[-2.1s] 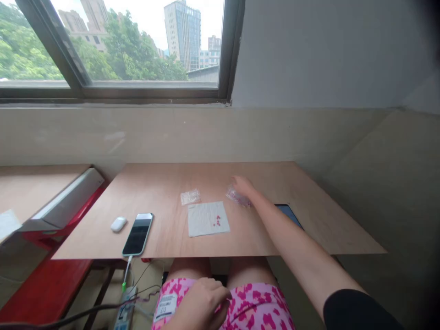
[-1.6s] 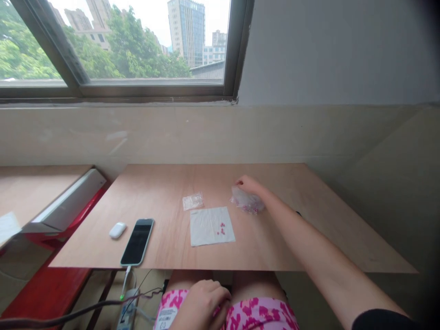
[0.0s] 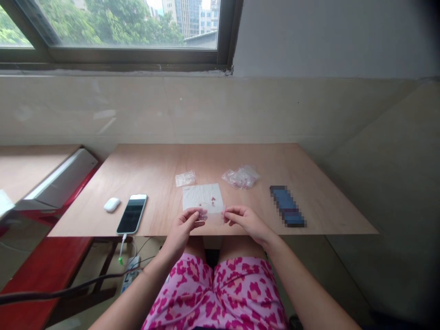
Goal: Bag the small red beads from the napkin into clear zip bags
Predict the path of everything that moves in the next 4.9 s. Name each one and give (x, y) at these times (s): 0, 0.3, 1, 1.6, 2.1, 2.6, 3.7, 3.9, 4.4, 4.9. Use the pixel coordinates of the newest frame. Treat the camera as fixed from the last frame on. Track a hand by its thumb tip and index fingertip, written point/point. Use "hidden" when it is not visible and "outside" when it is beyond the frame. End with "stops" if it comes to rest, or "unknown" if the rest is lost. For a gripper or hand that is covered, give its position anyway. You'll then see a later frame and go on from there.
small clear zip bag: (212, 216) (212, 215) (210, 221) (212, 223) (212, 241) (213, 242) (206, 235) (205, 237) (205, 244) (210, 245)
left hand: (200, 211)/(203, 211) (198, 211)/(202, 211) (197, 212)/(200, 214) (197, 212)/(194, 204) (213, 228)/(213, 243) (210, 237)/(207, 245) (219, 240)/(216, 223) (216, 234)/(218, 226) (212, 229)/(218, 230) (212, 227)/(218, 229)
right hand: (224, 214)/(223, 219) (224, 215)/(224, 219) (221, 223)/(223, 225) (220, 224)/(222, 226) (210, 238)/(213, 240) (213, 240)/(215, 240) (214, 227)/(213, 228) (216, 229)/(210, 234) (214, 232)/(214, 239) (215, 226)/(218, 234)

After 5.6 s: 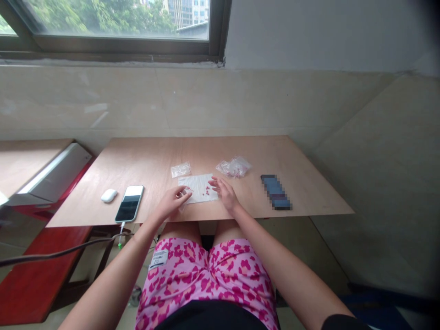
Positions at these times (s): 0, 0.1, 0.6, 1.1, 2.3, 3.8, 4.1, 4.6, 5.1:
small clear zip bag: (184, 194) (187, 189) (194, 185) (198, 185) (175, 176) (192, 183) stops
left hand: (192, 193)/(191, 191) (193, 191)/(191, 188) (195, 189)/(196, 185) (197, 189)/(197, 186) (180, 165)/(190, 170) (191, 187)/(192, 185) (190, 186)/(191, 183) (193, 186)/(191, 184) (197, 188)/(194, 183)

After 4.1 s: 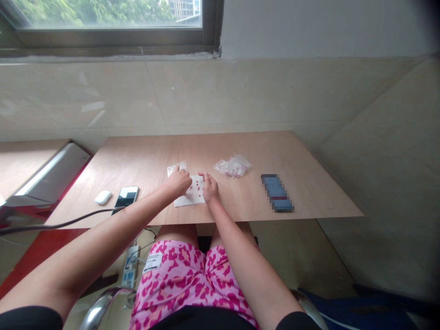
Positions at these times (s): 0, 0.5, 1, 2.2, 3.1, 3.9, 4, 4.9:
small clear zip bag: (186, 185) (187, 188) (186, 186) (177, 179) (192, 183) (189, 184) (190, 184) (180, 184)
left hand: (185, 188)/(186, 185) (188, 187)/(186, 185) (191, 190)/(189, 184) (170, 160)/(182, 163) (183, 180)/(188, 177) (179, 179)/(185, 178) (177, 178)/(186, 178) (178, 172)/(181, 174)
right hand: (207, 173)/(198, 175) (206, 174)/(198, 176) (204, 174)/(198, 176) (182, 186)/(186, 185) (199, 175)/(200, 176) (199, 174)/(201, 176) (199, 173)/(202, 176) (201, 177)/(203, 181)

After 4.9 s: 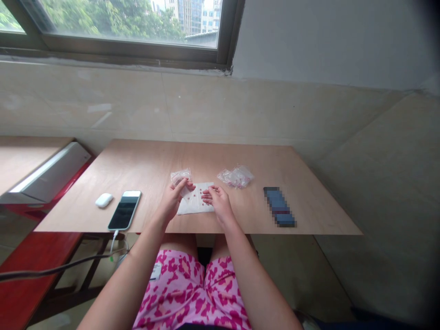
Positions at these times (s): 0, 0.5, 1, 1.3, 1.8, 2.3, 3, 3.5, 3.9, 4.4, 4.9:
small clear zip bag: (188, 192) (187, 188) (194, 196) (194, 197) (193, 198) (193, 197) (185, 171) (186, 176) (181, 176) stops
small clear zip bag: hidden hidden hidden hidden hidden hidden hidden hidden hidden (226, 177) (218, 202)
left hand: (187, 179)/(189, 182) (191, 193)/(189, 189) (206, 186)/(202, 190) (206, 185)/(203, 189) (204, 185)/(200, 189) (192, 186)/(192, 187) (186, 171)/(183, 160) (192, 180)/(190, 167) (193, 181)/(193, 170) (191, 177)/(186, 161) (208, 213)/(210, 210)
right hand: (208, 186)/(209, 189) (211, 186)/(207, 185) (208, 187)/(202, 187) (207, 187)/(201, 190) (206, 188)/(201, 190) (206, 188)/(201, 189) (217, 185)/(210, 185) (215, 185)/(209, 184) (215, 181)/(211, 180) (228, 179)/(225, 179) (222, 198)/(224, 196)

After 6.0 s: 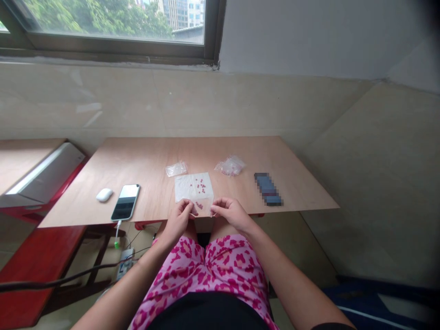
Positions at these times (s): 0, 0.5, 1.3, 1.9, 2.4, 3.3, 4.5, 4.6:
small clear zip bag: (202, 209) (208, 212) (203, 223) (203, 226) (204, 227) (204, 222) (201, 219) (203, 217)
left hand: (194, 202)/(194, 209) (193, 204)/(188, 197) (204, 215)/(203, 224) (208, 219)/(206, 227) (206, 218)/(204, 228) (212, 224)/(210, 211) (208, 225)/(208, 213) (208, 224)/(208, 217)
right hand: (210, 207)/(212, 209) (209, 211)/(209, 209) (202, 219)/(204, 223) (201, 220)/(207, 221) (203, 224)/(208, 224) (205, 216)/(206, 216) (210, 222)/(203, 226) (210, 222)/(200, 221)

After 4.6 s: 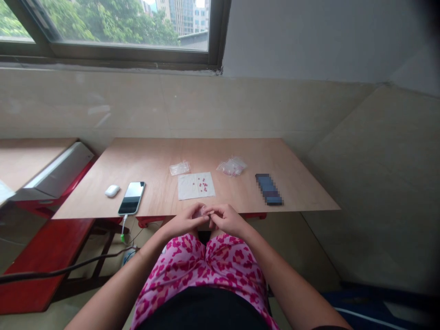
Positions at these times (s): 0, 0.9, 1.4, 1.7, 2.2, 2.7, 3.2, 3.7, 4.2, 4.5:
small clear zip bag: (204, 213) (203, 224) (192, 208) (187, 206) (194, 206) (202, 214) (201, 212) (186, 192) (191, 183) (192, 184)
left hand: (209, 219)/(209, 214) (207, 213)/(213, 213) (187, 192)/(201, 200) (188, 195)/(195, 193) (201, 203)/(202, 202) (209, 223)/(207, 208) (206, 217)/(205, 204) (193, 197)/(190, 189) (190, 188)/(190, 182) (190, 188)/(191, 181)
right hand: (211, 217)/(202, 217) (215, 214)/(211, 220) (232, 195)/(225, 198) (225, 200)/(218, 204) (217, 205)/(211, 204) (202, 223)/(203, 222) (206, 216)/(206, 217) (217, 180)/(213, 184) (209, 172)/(204, 172) (209, 172)/(203, 172)

